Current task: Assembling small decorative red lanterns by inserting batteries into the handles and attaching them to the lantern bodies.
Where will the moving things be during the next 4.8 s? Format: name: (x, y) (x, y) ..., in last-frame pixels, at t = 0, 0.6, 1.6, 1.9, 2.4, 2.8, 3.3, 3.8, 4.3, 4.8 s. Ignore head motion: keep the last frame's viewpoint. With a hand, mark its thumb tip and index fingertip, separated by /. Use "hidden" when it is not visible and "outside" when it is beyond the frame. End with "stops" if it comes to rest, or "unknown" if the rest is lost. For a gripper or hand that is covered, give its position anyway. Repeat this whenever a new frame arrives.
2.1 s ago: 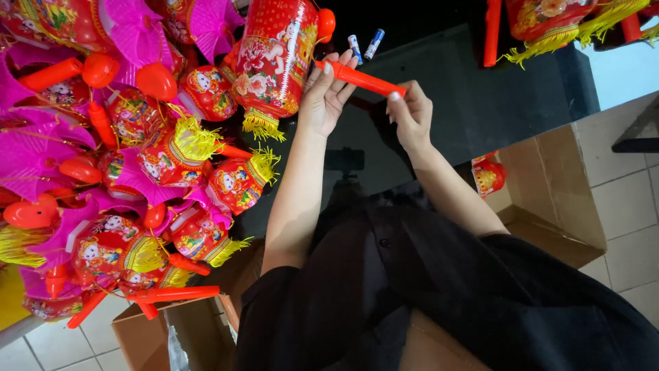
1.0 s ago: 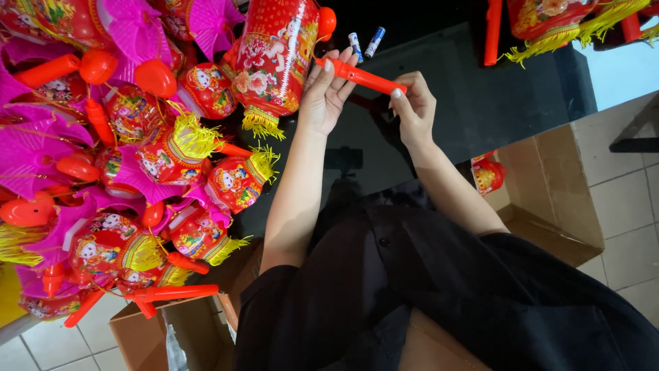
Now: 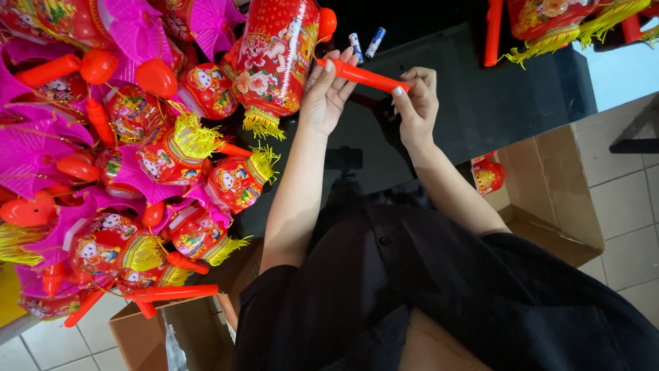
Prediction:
red plastic handle tube: (376, 80) (373, 85) (337, 86) (339, 84) (339, 86) (342, 86) stops
blue and white battery: (356, 47) (356, 47) (356, 47) (357, 47) (362, 47) (366, 34) (368, 37) (370, 34) (373, 31) hidden
left hand: (331, 67)/(338, 55) (332, 67)/(338, 55) (328, 61)/(340, 65) (331, 57)/(338, 68) (332, 59)/(337, 67) (338, 59)/(342, 69) (340, 61)/(343, 70) (349, 66)/(342, 74) stops
right hand: (399, 88)/(393, 102) (395, 88)/(389, 89) (376, 37)/(383, 51) (350, 42)/(357, 36) (355, 47)/(354, 36) (376, 23)/(377, 14) (377, 26)/(377, 19) (382, 24)/(381, 18) (384, 19)/(381, 14) (358, 50)/(351, 44)

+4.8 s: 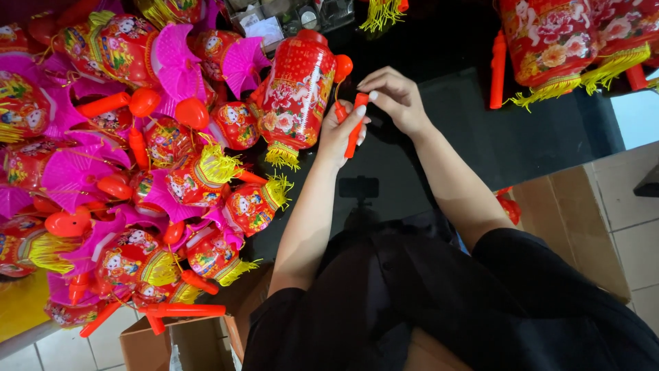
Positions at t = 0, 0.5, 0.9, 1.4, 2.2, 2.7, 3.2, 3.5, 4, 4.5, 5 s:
red plastic handle tube: (355, 126) (356, 125) (357, 125) (357, 126) (362, 127) (363, 112) (384, 101) (369, 116) stops
red conical handle cap: (341, 112) (340, 111) (341, 111) (343, 111) (348, 114) (341, 105) (346, 101) (346, 98) stops
blue and white battery: (383, 90) (383, 87) (391, 84) (383, 74) (377, 96) (366, 83) (401, 70) (359, 100) hidden hidden hidden
left hand: (363, 108)/(352, 113) (361, 109)/(354, 114) (362, 109)/(355, 114) (364, 109)/(355, 115) (373, 116)/(358, 117) (350, 102)/(354, 101) (348, 100)/(355, 88) (344, 98)/(349, 88) (348, 98)/(347, 91) (346, 96)/(346, 84) (347, 97)/(349, 84)
right hand: (368, 94)/(361, 89) (366, 91)/(378, 79) (386, 88)/(391, 80) (387, 74)/(388, 62) (374, 97)/(370, 89) (358, 105)/(354, 95) (395, 78)/(380, 73) (361, 128)/(368, 94) (361, 126)/(366, 101) stops

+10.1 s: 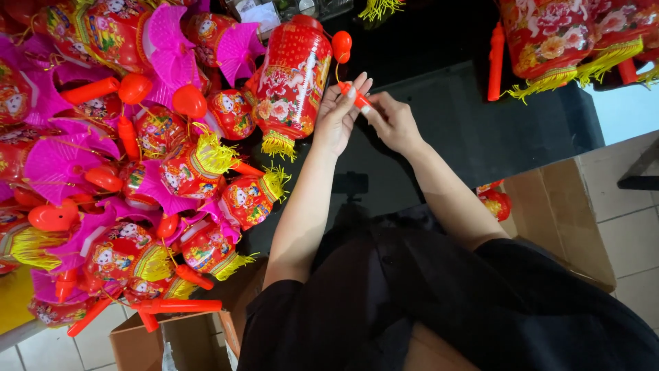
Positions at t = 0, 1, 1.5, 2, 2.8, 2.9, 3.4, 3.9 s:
red floral cylindrical lantern: (293, 78) (293, 78) (293, 78) (293, 78) (293, 78) (293, 78) (293, 78) (307, 77)
red plastic handle tube: (371, 108) (372, 111) (375, 114) (376, 113) (377, 125) (380, 123) (371, 108) (397, 108)
red conical handle cap: (347, 90) (351, 93) (353, 92) (356, 94) (353, 92) (356, 92) (357, 84) (391, 68)
left hand: (355, 91)/(352, 85) (358, 94)/(355, 86) (362, 98)/(360, 82) (365, 101)/(364, 84) (359, 94)/(360, 86) (361, 97)/(364, 86) (362, 92)/(362, 78) (324, 98)/(281, 64)
right hand: (366, 108)/(365, 104) (368, 108)/(362, 109) (370, 108)/(362, 111) (366, 115)/(365, 111) (371, 107)/(362, 111) (376, 104)/(365, 113) (363, 107)/(364, 103) (397, 83)/(379, 85)

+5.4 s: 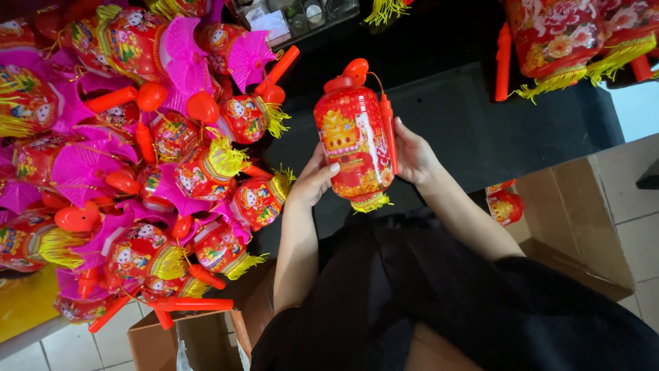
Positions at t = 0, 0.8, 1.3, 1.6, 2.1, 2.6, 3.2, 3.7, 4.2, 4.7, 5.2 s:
red floral cylindrical lantern: (353, 140) (371, 167) (364, 180) (363, 171) (368, 175) (367, 174) (340, 117) (341, 112) (343, 99) (343, 109) (360, 133)
red plastic handle tube: (390, 142) (416, 145) (408, 163) (407, 177) (410, 174) (418, 163) (401, 148) (393, 179) (394, 166) (393, 126) hidden
red conical handle cap: (385, 104) (419, 138) (412, 163) (413, 183) (412, 211) (421, 165) (391, 108) hidden hidden hidden (401, 81)
left hand: (340, 165)/(334, 132) (363, 194)/(343, 131) (356, 200)/(341, 137) (352, 185)/(346, 154) (355, 197)/(363, 205) (364, 199)/(334, 138) (321, 117)/(334, 112) (321, 109)/(326, 105) (300, 99)/(340, 90) (305, 106)/(338, 98) (325, 132)/(344, 116)
right hand: (396, 118)/(374, 122) (407, 163)/(399, 127) (397, 179)/(383, 142) (405, 192)/(387, 154) (414, 195)/(404, 209) (409, 176)/(398, 143) (390, 126)/(378, 121) (380, 159)/(359, 151) (383, 173)/(375, 171) (391, 144)/(387, 129) (401, 117)/(378, 119)

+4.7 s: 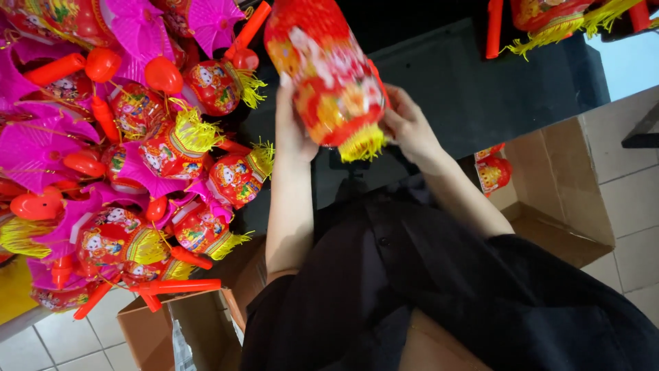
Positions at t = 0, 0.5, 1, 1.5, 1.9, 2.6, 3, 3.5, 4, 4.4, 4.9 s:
red floral cylindrical lantern: (324, 70) (345, 97) (355, 89) (358, 90) (353, 98) (357, 106) (356, 90) (353, 92) (352, 81) (351, 83) (359, 81)
red plastic handle tube: (380, 88) hidden hidden hidden (378, 59) hidden hidden hidden hidden hidden hidden
red conical handle cap: hidden (387, 36) (381, 21) (373, 27) (367, 31) hidden hidden hidden hidden hidden hidden
left hand: (280, 65)/(317, 57) (305, 96)/(325, 77) (316, 108)/(323, 82) (331, 119)/(337, 90) (339, 140)/(319, 77) (332, 131)/(341, 92) (319, 106)/(308, 71) (321, 113)/(324, 79) (319, 102)/(320, 79) (330, 114)/(326, 81) (337, 120)/(334, 84)
right hand: (378, 108)/(373, 92) (388, 78)/(363, 81) (389, 79)/(367, 72) (401, 91)/(367, 70) (392, 96)/(370, 51) (398, 118)/(366, 70) (395, 114)/(374, 56) (396, 106)/(369, 55) (388, 99)/(373, 52) (392, 100)/(371, 57) (406, 83)/(378, 54)

